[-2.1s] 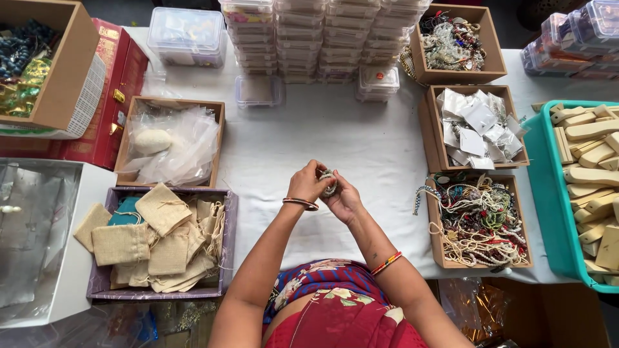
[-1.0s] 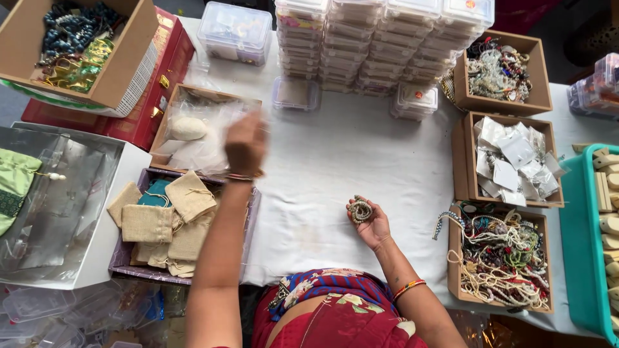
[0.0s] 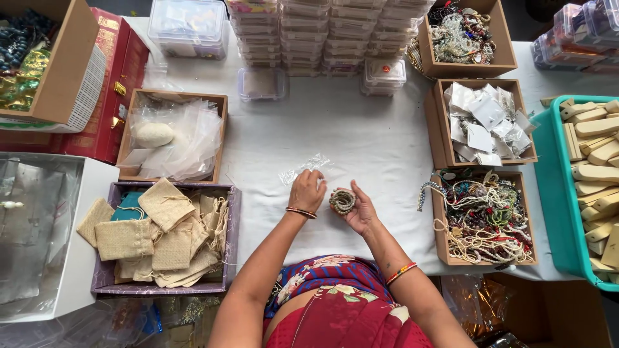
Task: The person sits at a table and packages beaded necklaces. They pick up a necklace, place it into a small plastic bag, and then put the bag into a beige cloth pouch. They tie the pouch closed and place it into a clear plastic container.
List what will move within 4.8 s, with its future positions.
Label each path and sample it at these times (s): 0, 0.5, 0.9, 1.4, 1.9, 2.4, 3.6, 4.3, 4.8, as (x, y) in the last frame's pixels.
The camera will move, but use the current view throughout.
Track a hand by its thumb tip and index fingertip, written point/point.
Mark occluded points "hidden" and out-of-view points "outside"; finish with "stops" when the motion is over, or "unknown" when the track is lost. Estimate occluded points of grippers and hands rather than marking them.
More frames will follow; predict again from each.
coiled beaded necklace: (342, 201) (337, 204) (337, 207) (335, 185) (332, 176) (323, 180) (323, 174) (324, 195) (316, 183)
small clear plastic bag: (304, 169) (311, 173) (317, 177) (312, 162) (334, 175) (330, 180) (335, 179) (331, 188) (331, 187)
left hand: (323, 181)/(321, 178) (331, 192)/(323, 191) (315, 178)/(313, 173) (317, 190)/(330, 172) (322, 181)/(331, 164) (315, 168)/(323, 165) (302, 207)/(314, 187) (320, 186)/(324, 183) (322, 190)/(327, 170)
right hand: (355, 181)/(338, 187) (340, 184)/(336, 189) (336, 191)/(334, 194) (349, 173)/(332, 175) (364, 160)/(337, 175) (327, 196)/(333, 175) (361, 209)/(351, 193) (355, 170)/(351, 163) (344, 192)/(345, 188)

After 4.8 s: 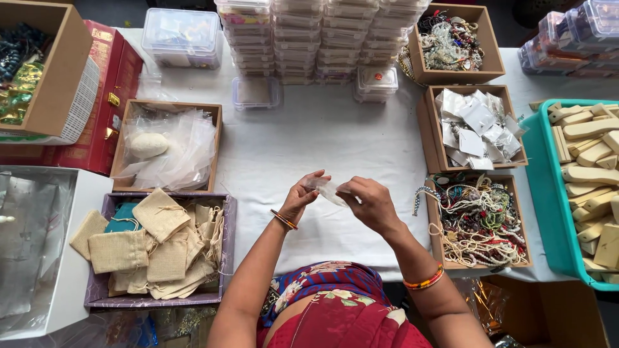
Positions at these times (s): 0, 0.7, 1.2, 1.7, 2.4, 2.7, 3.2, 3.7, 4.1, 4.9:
coiled beaded necklace: (312, 186) (314, 198) (316, 197) (317, 196) (315, 182) (326, 182) (323, 188) (325, 190) (322, 190) (322, 197)
left hand: (318, 193)/(323, 173) (309, 186)/(313, 186) (311, 193)/(317, 189) (316, 185)/(316, 181) (311, 173)/(314, 164) (313, 179)/(318, 177) (314, 189)/(315, 181) (316, 200)/(319, 189) (315, 197)/(309, 179) (319, 195)/(315, 185)
right hand: (340, 194)/(341, 189) (344, 186)/(344, 182) (335, 199)/(339, 196) (350, 173)/(350, 172) (350, 169)/(347, 165) (357, 168)/(350, 168) (346, 173)/(349, 163) (323, 204)/(319, 199) (332, 191)/(331, 185) (323, 204)/(332, 175)

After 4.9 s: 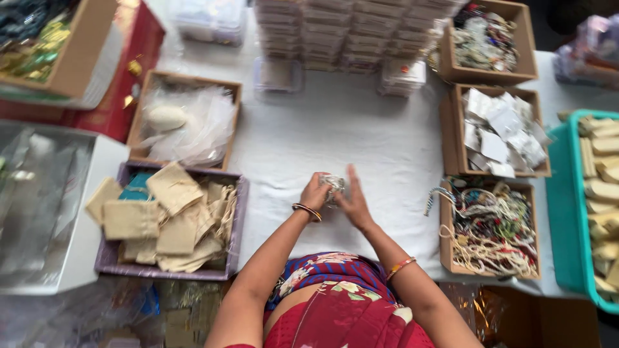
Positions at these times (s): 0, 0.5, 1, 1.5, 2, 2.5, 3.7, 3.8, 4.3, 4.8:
coiled beaded necklace: (333, 189) (332, 193) (336, 195) (336, 196) (336, 197) (338, 197) (339, 199) (341, 198) (361, 207) (344, 192)
small clear plastic bag: (333, 189) (332, 192) (335, 194) (336, 195) (336, 196) (338, 196) (339, 198) (341, 197) (361, 207) (344, 192)
beige cloth pouch: hidden hidden hidden hidden hidden hidden (241, 142) (297, 146) (317, 153) (331, 153)
bunch of cloth pouches: (164, 217) (164, 217) (154, 203) (147, 212) (157, 211) (168, 211) (160, 211) stops
left hand: (330, 186)/(327, 176) (262, 185)/(254, 170) (139, 210)/(136, 191) (99, 212)/(94, 211) (186, 211)/(167, 189) (115, 203)/(104, 194) (222, 153)/(222, 150) (269, 143)/(271, 139) (307, 185)/(308, 160) (331, 177)/(330, 176)
right hand: (333, 195)/(346, 167) (340, 183)/(336, 182) (345, 186)/(340, 183) (346, 187)/(341, 183) (345, 187)/(339, 183) (346, 188)/(342, 184) (349, 189)/(344, 184) (349, 189)/(345, 184) (370, 199)/(367, 196) (351, 185)/(351, 186)

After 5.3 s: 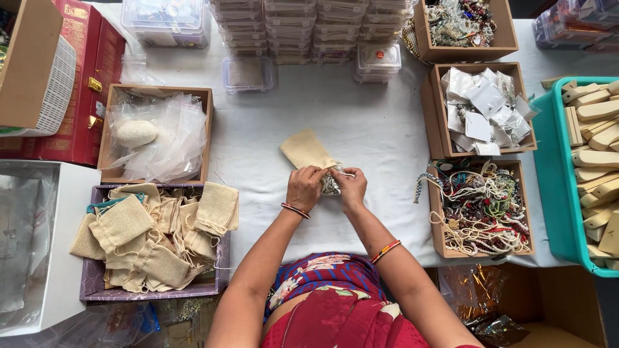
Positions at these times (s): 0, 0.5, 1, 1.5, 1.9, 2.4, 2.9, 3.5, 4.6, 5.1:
beige cloth pouch: (307, 152) (299, 155) (318, 150) (318, 146) (317, 144) (338, 154) (332, 155) stops
left hand: (320, 181)/(327, 171) (323, 173)/(325, 166) (317, 175)/(314, 166) (314, 175)/(317, 163) (328, 169)/(330, 163) (326, 174)/(326, 164) (319, 181)/(322, 173) (320, 185)/(320, 176) (327, 173)/(329, 170) (329, 189)/(332, 170)
right hand: (331, 171)/(337, 171) (325, 176)/(327, 173) (335, 172)/(340, 166) (330, 171)/(346, 166) (332, 178)/(338, 170) (342, 176)/(349, 174) (339, 179)/(340, 163) (336, 175)/(332, 165) (340, 180)/(339, 178) (343, 178)/(336, 171)

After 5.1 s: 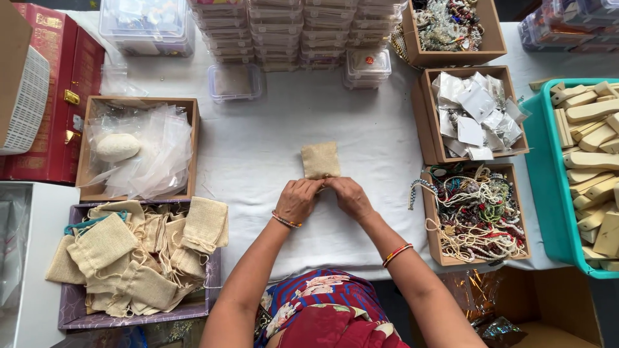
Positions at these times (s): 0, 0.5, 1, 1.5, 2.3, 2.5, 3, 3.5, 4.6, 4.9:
beige cloth pouch: (320, 161) (316, 176) (317, 138) (313, 178) (313, 179) (312, 180) (316, 186) (320, 184) (318, 190) (323, 191)
left hand: (320, 200)/(322, 182) (318, 203)/(318, 190) (313, 142)/(316, 139) (303, 195)/(308, 190) (304, 193)/(309, 186) (299, 196)/(303, 192) (306, 195)/(310, 184) (302, 184)/(312, 168) (315, 190)/(312, 183) (321, 182)/(316, 180)
right hand: (333, 188)/(326, 181) (332, 192)/(324, 190) (337, 143)/(328, 132) (329, 198)/(318, 196) (319, 198)/(313, 190) (325, 198)/(317, 190) (325, 197)/(325, 196) (324, 191)/(324, 187) (323, 185)/(328, 182) (327, 182)/(332, 182)

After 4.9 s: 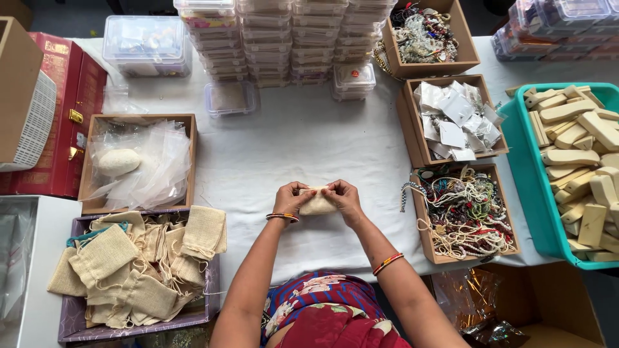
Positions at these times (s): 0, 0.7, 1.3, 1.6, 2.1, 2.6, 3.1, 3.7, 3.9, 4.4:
left hand: (315, 192)/(311, 190) (302, 190)/(304, 187) (314, 191)/(309, 190) (313, 196)/(310, 195) (307, 197)/(305, 186) (309, 195)/(313, 179) (315, 191)/(311, 184) (318, 195)/(310, 195) (320, 201)/(313, 200) (315, 199)/(304, 202)
right hand: (321, 192)/(326, 192) (321, 211)/(316, 198) (327, 194)/(339, 190) (308, 218)/(315, 189) (327, 203)/(319, 185) (324, 203)/(319, 187) (322, 203)/(324, 189) (324, 197)/(330, 197) (326, 201)/(333, 201) (330, 198)/(331, 199)

